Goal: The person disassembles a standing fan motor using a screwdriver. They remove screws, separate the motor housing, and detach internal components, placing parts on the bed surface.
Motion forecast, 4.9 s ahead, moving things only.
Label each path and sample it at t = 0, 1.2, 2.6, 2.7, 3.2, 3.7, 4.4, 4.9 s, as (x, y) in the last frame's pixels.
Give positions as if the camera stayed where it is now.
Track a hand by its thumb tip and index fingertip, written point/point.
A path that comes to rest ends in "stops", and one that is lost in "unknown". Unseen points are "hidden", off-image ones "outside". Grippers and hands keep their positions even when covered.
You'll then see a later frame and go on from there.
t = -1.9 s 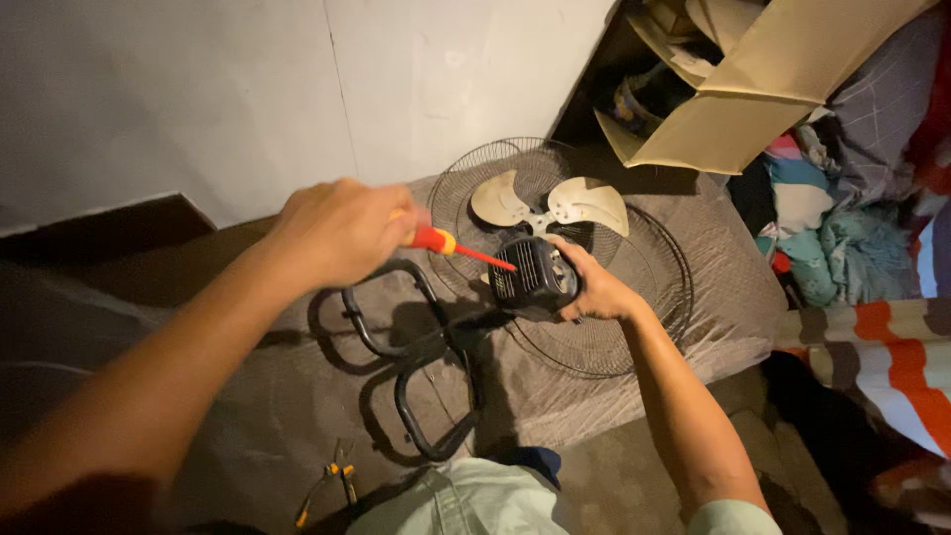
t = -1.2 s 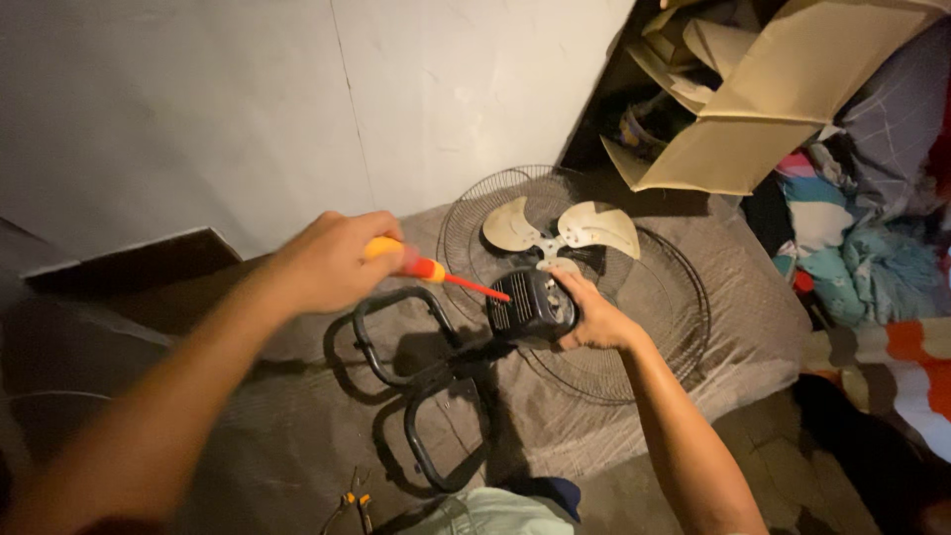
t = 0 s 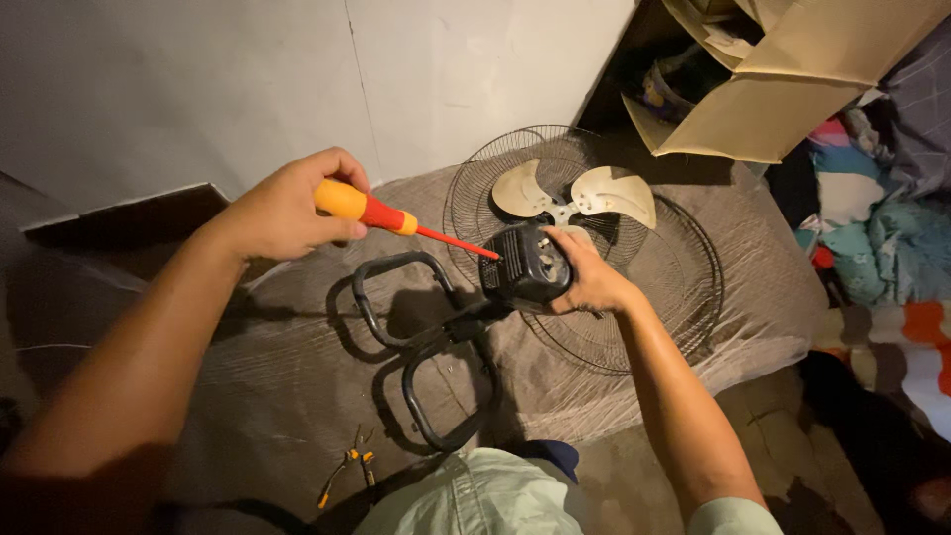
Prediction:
red and yellow screwdriver: (404, 223) (329, 218) (344, 229) (329, 235) (282, 238) (192, 289) (259, 408) (266, 411)
black plastic motor housing: (523, 265) (477, 260) (468, 259) (466, 262) (431, 272) (354, 312) (345, 313) (328, 324)
black tubular fan stand: (425, 345) (425, 345) (425, 345) (425, 345) (425, 345) (407, 348) stops
left hand: (375, 229)/(370, 190) (299, 211)/(288, 179) (300, 208)/(301, 224) (305, 232)/(305, 207) (244, 225)/(240, 213) (135, 257)/(136, 270) (223, 413)/(225, 422) (300, 321)/(306, 305)
right hand: (552, 308)/(542, 229) (495, 306)/(499, 219) (475, 298)/(460, 222) (470, 299)/(454, 233) (435, 305)/(415, 244) (346, 355)/(324, 297) (279, 364)/(275, 327) (311, 320)/(297, 272)

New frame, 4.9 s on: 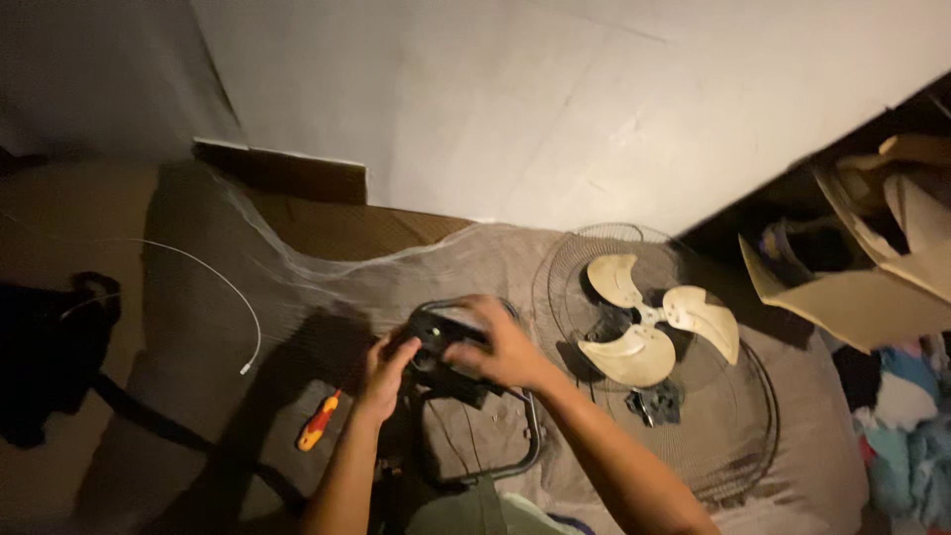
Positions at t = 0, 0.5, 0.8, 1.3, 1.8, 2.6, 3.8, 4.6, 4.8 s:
black plastic motor housing: (449, 357) (427, 350) (431, 340) (332, 328) (399, 341) (611, 409) (662, 436) (639, 397) (650, 409)
metal fan motor: hidden (477, 376) (483, 374) (457, 365) (502, 409) stops
left hand: (415, 340)/(419, 325) (385, 329)/(387, 318) (388, 322)/(391, 313) (282, 323)/(301, 311) (337, 322)/(364, 304) (569, 381)/(576, 381) (616, 416)/(618, 405) (579, 367)/(602, 374) (568, 368)/(602, 359)
right hand: (453, 353)/(458, 305) (497, 381)/(495, 380) (500, 390)/(497, 370) (504, 389)/(500, 369) (547, 403)/(546, 389) (586, 406)/(575, 383) (615, 431)/(611, 406) (633, 429)/(637, 400) (756, 518)/(735, 473)

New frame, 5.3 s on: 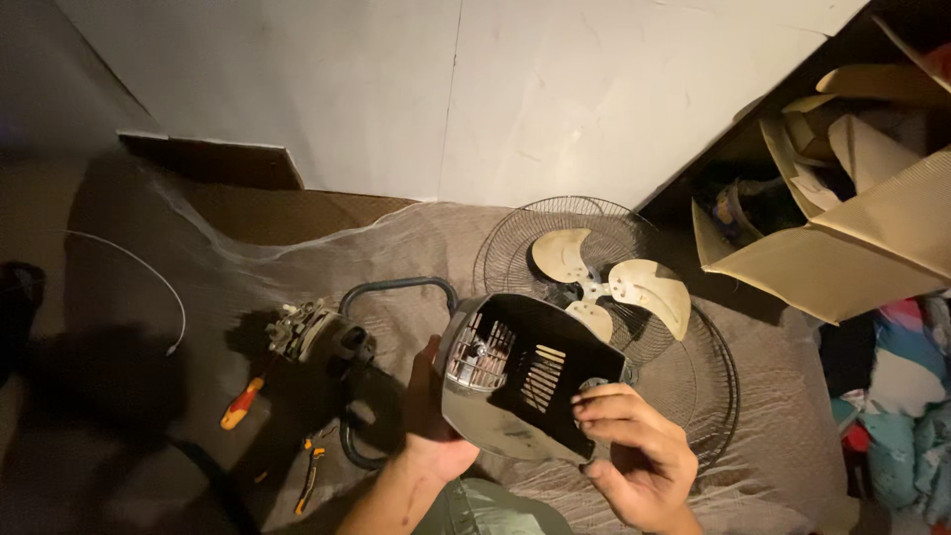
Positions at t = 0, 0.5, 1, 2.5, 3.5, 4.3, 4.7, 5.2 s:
black plastic motor housing: (528, 374) (526, 393) (511, 389) (584, 334) (626, 376) (650, 376) (552, 331) (496, 312)
metal fan motor: (315, 336) (315, 336) (315, 336) (315, 336) (514, 345) (580, 376) (439, 327) (396, 322)
black tubular fan stand: (395, 374) (395, 374) (395, 374) (395, 374) (412, 342) (448, 357) (428, 366) (420, 358)
left hand: (434, 340)/(479, 333) (429, 346)/(476, 344) (438, 347)/(460, 348) (443, 347)/(424, 321) (528, 407)/(500, 332) (575, 422)/(557, 359) (399, 299)/(409, 299) (374, 283)/(374, 272)
right hand: (583, 467)/(588, 429) (583, 480)/(584, 441) (536, 430)/(550, 411) (553, 303)/(555, 304) (615, 330)/(606, 331) (636, 342)/(625, 341) (529, 298)/(522, 301) (481, 288)/(476, 291)

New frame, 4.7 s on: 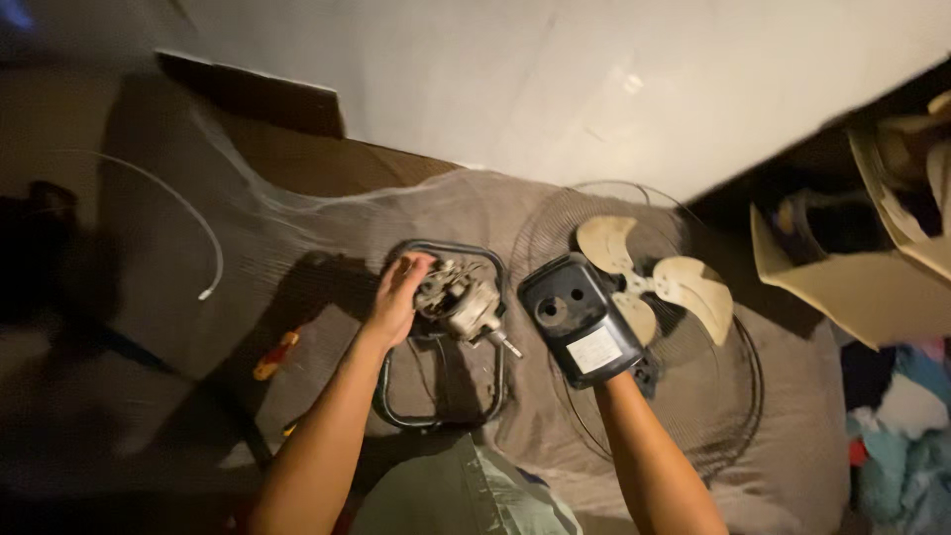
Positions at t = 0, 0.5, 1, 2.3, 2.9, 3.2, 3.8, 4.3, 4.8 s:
red and yellow screwdriver: (290, 339) (290, 339) (290, 339) (480, 339) (545, 243) (583, 270) (581, 342) (642, 313) (629, 312)
black plastic motor housing: (580, 320) (522, 291) (545, 310) (575, 310) (599, 295) (631, 333) (562, 309) (577, 311) (570, 307)
metal fan motor: (461, 300) (417, 291) (401, 292) stops
left hand: (419, 263)/(428, 264) (394, 244)/(394, 231) (334, 301)/(325, 288) (515, 403)/(502, 347) (563, 281)/(568, 247) (617, 315)/(608, 274) (572, 375)/(588, 351) (642, 329)/(685, 288) (630, 329)/(674, 297)
right hand: (560, 282)/(550, 283) (510, 264)/(502, 266) (536, 262)/(529, 263) (557, 284)/(544, 284) (737, 333)/(717, 332) (656, 306)/(616, 290) (589, 304)/(564, 298) (590, 302)/(553, 295) (584, 299)/(547, 293)

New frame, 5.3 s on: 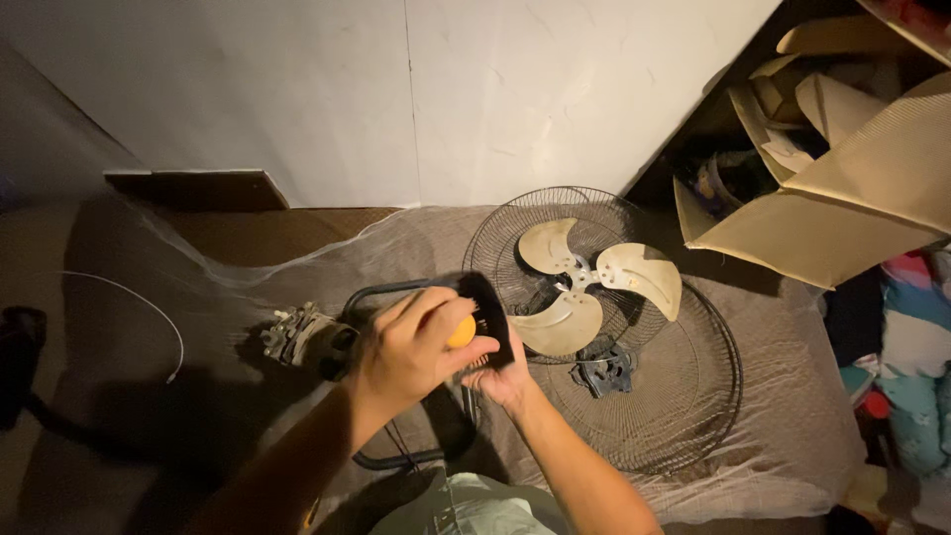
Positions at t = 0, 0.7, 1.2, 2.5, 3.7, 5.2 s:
red and yellow screwdriver: (461, 330) (465, 338) (462, 352) (462, 342) (448, 359) (259, 365)
black plastic motor housing: (478, 320) (480, 308) (477, 307) (491, 304) (480, 316) (475, 346)
left hand: (495, 348)/(471, 301) (491, 355)/(477, 318) (488, 365)/(472, 337) (479, 366)/(449, 359) (468, 396)/(441, 408) (270, 334)/(245, 317)
right hand: (501, 310)/(464, 315) (505, 310)/(473, 310) (506, 316)/(473, 316) (514, 311)/(479, 310) (511, 320)/(478, 317) (467, 391)/(516, 337)

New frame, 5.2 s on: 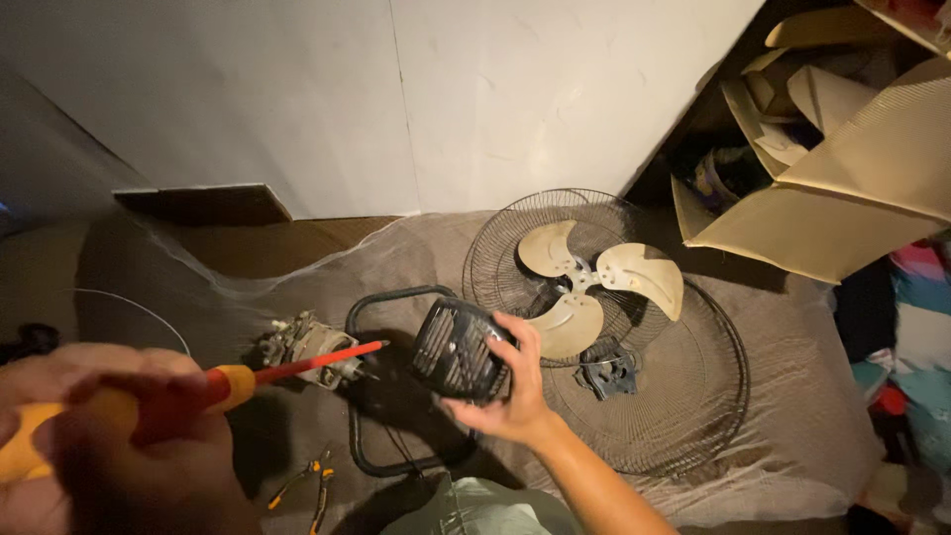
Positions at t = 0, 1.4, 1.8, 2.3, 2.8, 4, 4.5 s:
red and yellow screwdriver: (230, 386) (175, 411) stops
black plastic motor housing: (462, 351) (335, 408) stops
metal fan motor: (314, 351) (190, 359) (188, 341) (231, 324) (292, 301) (444, 287) (435, 289)
left hand: (235, 354)/(209, 339) (285, 351)/(285, 333) (299, 330)/(308, 318) (301, 339)/(307, 320) (380, 327)/(379, 295) (484, 339)/(473, 331) (479, 341)/(474, 325)
right hand: (451, 395)/(493, 338) (313, 386)/(324, 319) (326, 383)/(339, 319) (334, 364)/(351, 295) (419, 334)/(438, 282) (530, 320)/(541, 276) (530, 321)/(535, 280)

